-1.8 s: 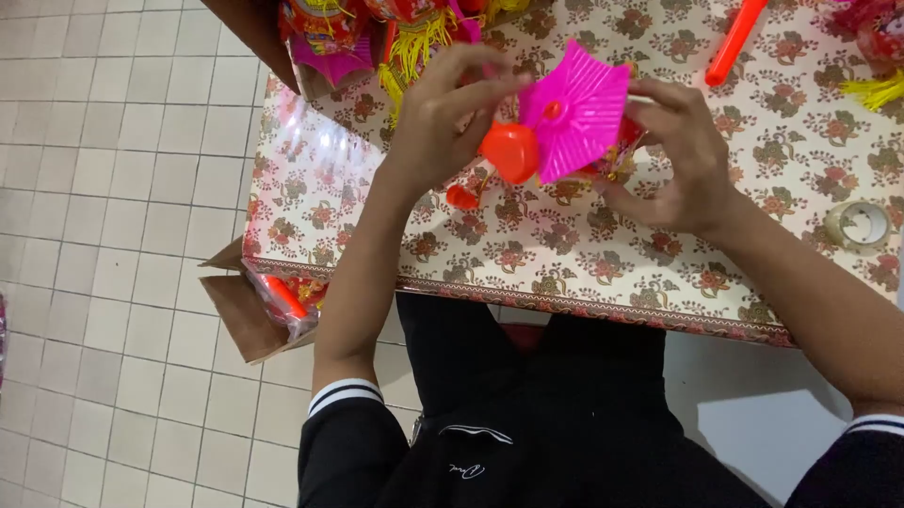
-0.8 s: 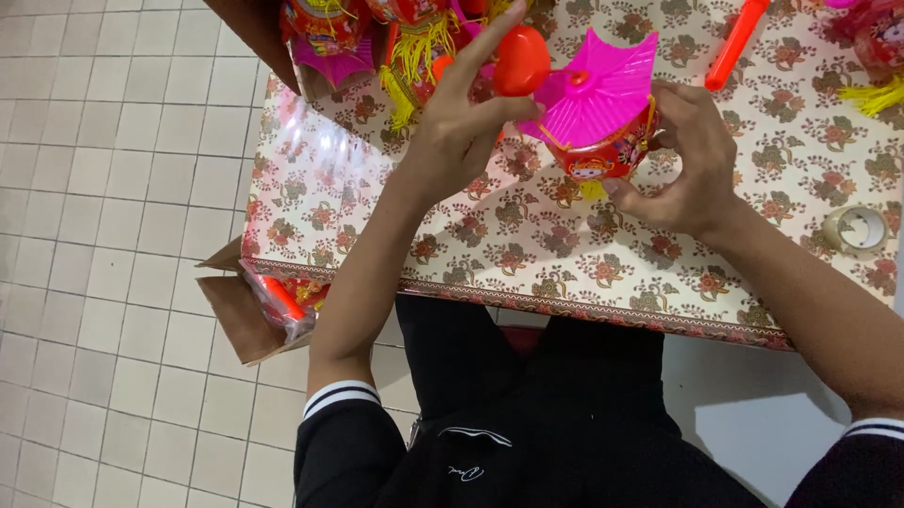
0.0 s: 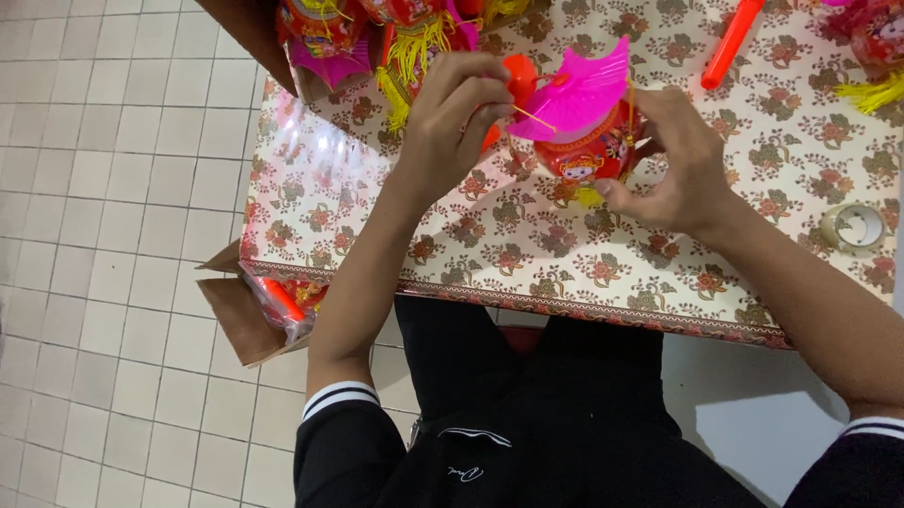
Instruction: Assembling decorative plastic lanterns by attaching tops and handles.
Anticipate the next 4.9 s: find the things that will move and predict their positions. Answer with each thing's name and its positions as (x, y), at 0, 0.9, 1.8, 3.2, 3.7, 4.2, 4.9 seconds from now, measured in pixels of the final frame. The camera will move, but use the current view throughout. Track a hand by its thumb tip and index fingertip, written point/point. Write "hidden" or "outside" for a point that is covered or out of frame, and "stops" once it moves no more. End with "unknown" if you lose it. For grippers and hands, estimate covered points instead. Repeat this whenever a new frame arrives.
red lantern with pink roof: (583, 123) (587, 128) (590, 131) (674, 77) (646, 116) (572, 116) (542, 94)
left hand: (504, 94)/(506, 99) (510, 110)/(530, 69) (513, 111)/(510, 105) (561, 170)/(564, 138) (521, 101)/(532, 80) (559, 174)/(546, 100) (512, 134)/(510, 86)
right hand: (596, 177)/(625, 96) (618, 166)/(622, 92) (628, 165)/(624, 94) (664, 137)/(726, 70) (655, 179)/(684, 118) (611, 165)/(655, 117) (590, 181)/(603, 178)

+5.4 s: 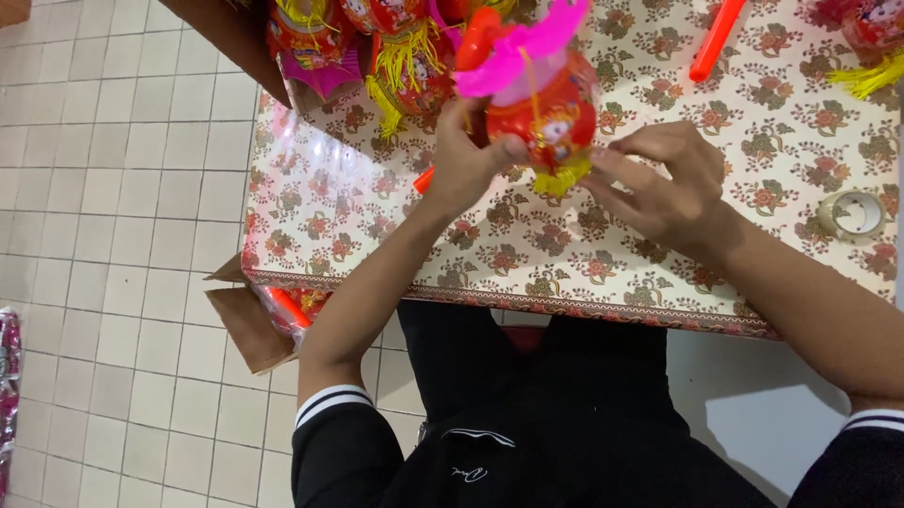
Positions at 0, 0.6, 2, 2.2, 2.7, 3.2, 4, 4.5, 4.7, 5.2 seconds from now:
red lantern with pink roof: (540, 99) (532, 96) (533, 107) (526, 107) (555, 138) (528, 110) (529, 105) (527, 93) (541, 98) (557, 110)
left hand: (526, 145)/(526, 100) (506, 127)/(508, 99) (501, 163)/(514, 121) (482, 159)/(493, 121) (538, 203)/(533, 130) (515, 184)/(518, 121) (526, 180)/(516, 114) (520, 160)/(494, 99) (539, 171)/(512, 103) (548, 182)/(528, 115)
right hand: (584, 172)/(602, 155) (579, 197)/(582, 197) (596, 187)/(589, 188) (596, 191)/(584, 199) (580, 194)/(599, 185) (568, 199)/(576, 200) (560, 211)/(561, 204) (552, 208)/(575, 229) (557, 210)/(579, 214) (555, 208)/(562, 215)

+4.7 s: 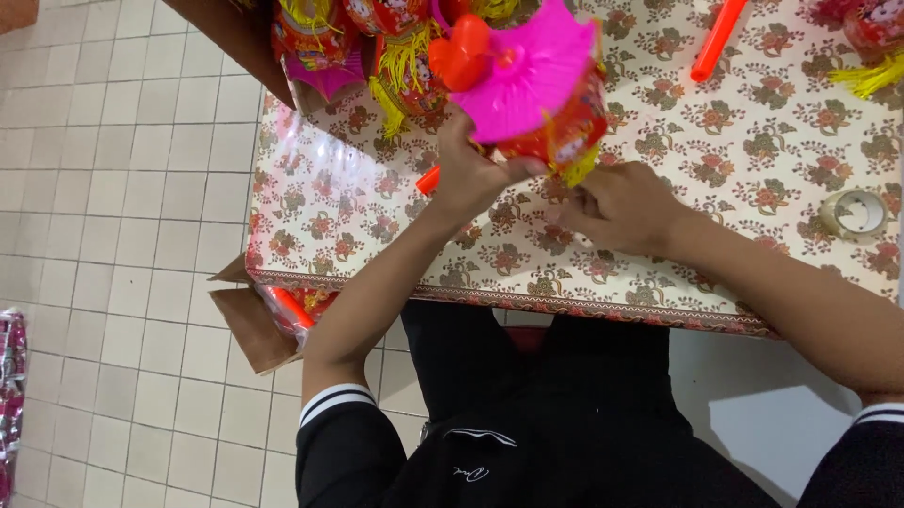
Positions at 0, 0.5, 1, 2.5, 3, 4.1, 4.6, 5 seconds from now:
red lantern with pink roof: (544, 99) (560, 110) (586, 113) (575, 80) (561, 67) stops
orange plastic handle: (429, 179) (429, 179) (429, 179) (429, 179) (429, 179) (532, 146) (540, 163) (551, 160)
left hand: (541, 172)/(515, 104) (551, 182)/(531, 116) (576, 183)/(545, 112) (511, 105)/(513, 84) (566, 185)/(581, 176) (543, 152)/(559, 122) (550, 173)/(566, 146) (549, 168)/(571, 143)
right hand: (560, 210)/(582, 214) (558, 208)/(565, 216) (593, 166)/(606, 79) (623, 113)/(638, 47) (576, 188)/(573, 154) (585, 160)/(600, 135) (584, 163)/(594, 144) (587, 163)/(595, 142)

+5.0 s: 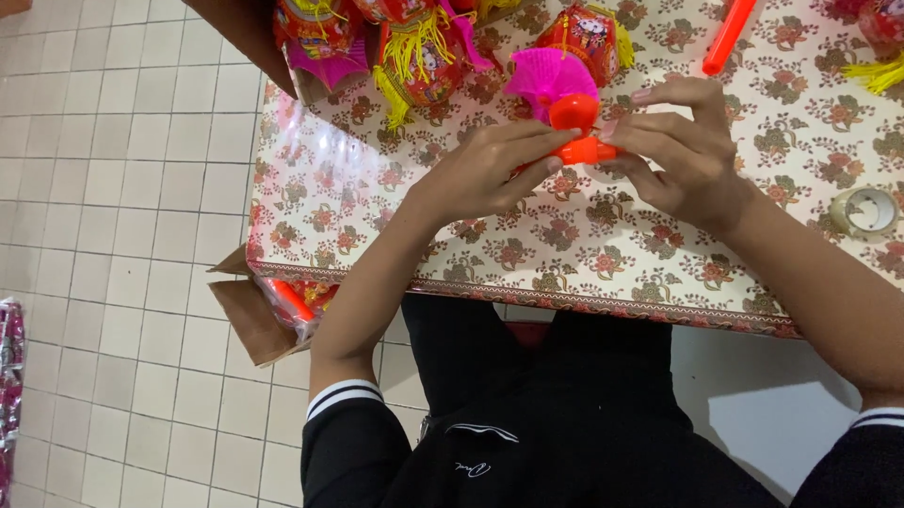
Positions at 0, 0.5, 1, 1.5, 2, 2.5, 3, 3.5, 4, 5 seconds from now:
orange plastic handle: (568, 151) (570, 149) (563, 146) (559, 160) (554, 152) (555, 156) (552, 135) (557, 139) (557, 144) (565, 149)
left hand: (557, 161)/(580, 136) (556, 163)/(576, 128) (556, 160)/(557, 133) (552, 147)/(522, 179) (561, 161)/(565, 140) (565, 177)/(562, 146) (550, 149)/(530, 125) (548, 146)/(546, 126) (542, 156)/(545, 130) (570, 160)/(562, 137)
right hand: (595, 156)/(605, 135) (590, 153)/(604, 133) (594, 139)/(597, 135) (598, 139)/(596, 151) (586, 167)/(599, 136) (589, 169)/(606, 148) (596, 156)/(624, 129) (598, 151)/(616, 132) stops

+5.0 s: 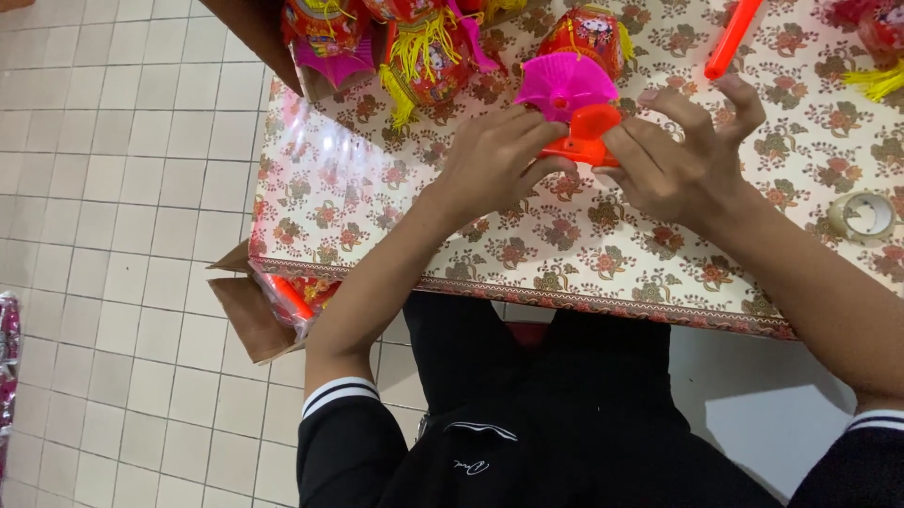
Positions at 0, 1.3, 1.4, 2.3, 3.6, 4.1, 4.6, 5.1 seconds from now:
red lantern with pink roof: (581, 54) (576, 156) (589, 139) (615, 105) outside outside outside outside
orange plastic handle: (572, 148) (519, 91) (523, 65) (507, 70) outside outside outside outside
left hand: (575, 161)/(567, 138) (505, 101)/(533, 80) (512, 86)/(518, 62) (489, 68)/(519, 60) (836, 12)/outside (785, 5)/outside (713, 24)/outside (482, 49)/(413, 11)
right hand: (595, 141)/(617, 138) (580, 204)/(586, 135) (577, 209)/(592, 108) (589, 157)/(621, 77) outside (841, 2)/outside (768, 18)/outside (561, 125)/(561, 113)

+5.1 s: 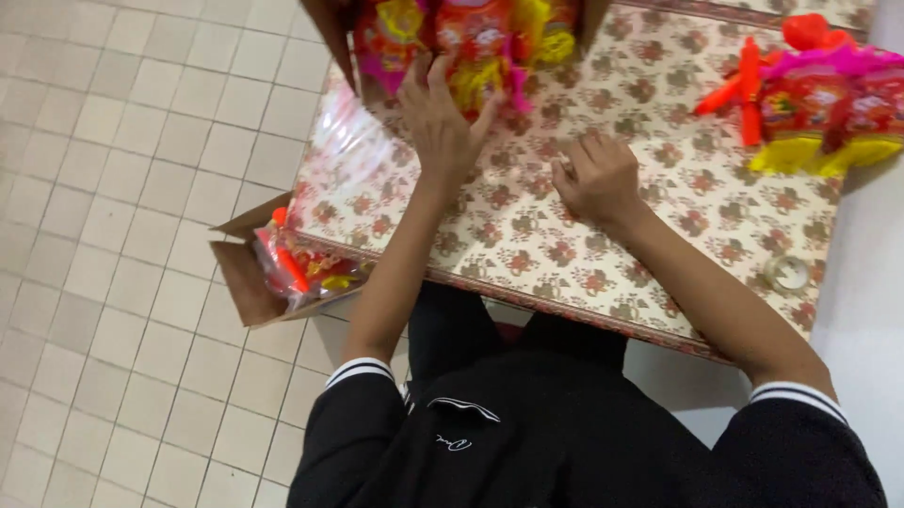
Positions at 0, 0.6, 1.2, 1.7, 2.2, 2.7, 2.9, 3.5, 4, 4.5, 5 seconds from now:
red lantern with pink roof: (483, 87) (440, 124) (496, 147) (515, 224) (603, 135) (612, 176) (596, 172) (676, 128) stops
orange plastic handle: hidden hidden (422, 87) (439, 109) (440, 137) (470, 165) (478, 157) (540, 175) (531, 197) (543, 158) (544, 133)
left hand: (500, 91)/(449, 59) (457, 111)/(436, 82) (452, 127)/(451, 97) (476, 94)/(430, 67) (468, 135)/(478, 122) (492, 156)/(492, 140) (500, 161)/(489, 137) (536, 191)/(534, 166) (541, 207)/(539, 184) (551, 166)/(539, 151) (547, 142)/(553, 123)
right hand: (556, 156)/(557, 147) (483, 130)/(497, 72) (544, 104)/(524, 99) (522, 192)/(511, 185) (618, 101)/(597, 112) (617, 140)/(610, 136) (613, 144)/(605, 135) (548, 187)/(555, 163) (536, 201)/(539, 183) (543, 153)/(553, 144) (551, 140)/(550, 115)

